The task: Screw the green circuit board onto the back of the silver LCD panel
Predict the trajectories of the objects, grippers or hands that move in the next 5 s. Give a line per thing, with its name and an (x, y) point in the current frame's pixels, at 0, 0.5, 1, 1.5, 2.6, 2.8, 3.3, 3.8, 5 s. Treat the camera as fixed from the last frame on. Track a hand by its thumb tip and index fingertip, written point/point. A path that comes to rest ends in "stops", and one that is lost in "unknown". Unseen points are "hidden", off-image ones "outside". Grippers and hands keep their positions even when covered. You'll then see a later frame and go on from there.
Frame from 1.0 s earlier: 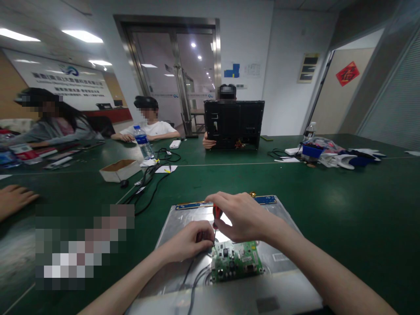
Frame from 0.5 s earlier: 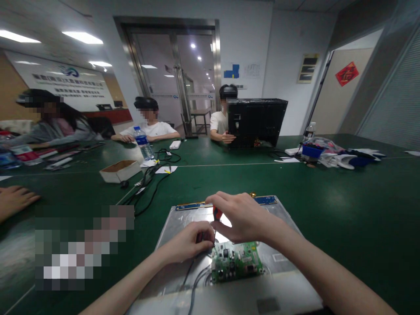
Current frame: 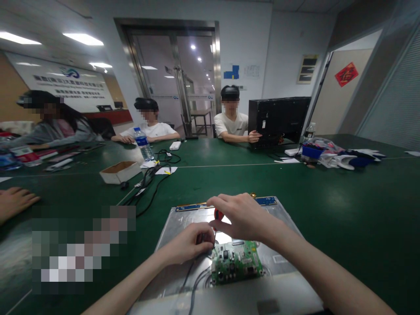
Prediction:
left hand: (212, 247)/(211, 247) (212, 248)/(211, 247) (213, 248)/(212, 247) (212, 243)/(211, 244) (207, 230)/(208, 234) (208, 234)/(209, 236) (212, 248)/(213, 250) (206, 249)/(213, 249) (211, 247)/(212, 247)

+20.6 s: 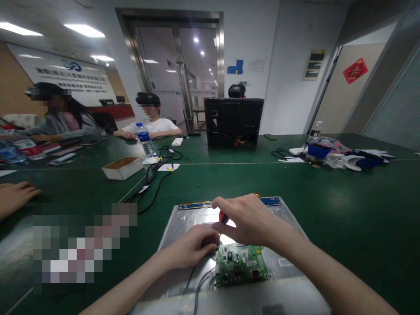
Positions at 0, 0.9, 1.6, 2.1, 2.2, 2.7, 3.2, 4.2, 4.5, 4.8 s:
orange and black screwdriver: (223, 220) (223, 220) (223, 221) (225, 219) (228, 214) (238, 203) (257, 210) (253, 229) (253, 229) (253, 225)
left hand: (215, 246)/(216, 248) (215, 246)/(217, 247) (217, 246)/(218, 249) (215, 247)/(218, 248) (215, 248)/(217, 249) (212, 231)/(213, 234) (217, 230)/(215, 231) (215, 285)/(219, 293) (215, 282)/(218, 289) (215, 284)/(218, 290)
right hand: (216, 225)/(216, 215) (221, 225)/(217, 217) (222, 227)/(218, 219) (224, 221)/(218, 214) (225, 217)/(220, 210) (235, 206)/(232, 197) (252, 209)/(254, 206) (250, 223)/(253, 224) (250, 225)/(252, 219) (250, 222)/(255, 216)

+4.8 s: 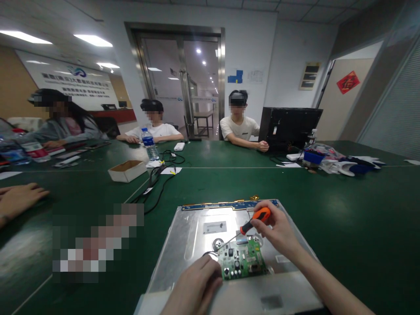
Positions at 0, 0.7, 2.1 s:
orange and black screwdriver: (252, 222) (239, 230) (236, 241)
right hand: (250, 219)/(254, 215) (227, 233)/(237, 223) (228, 250)/(229, 226)

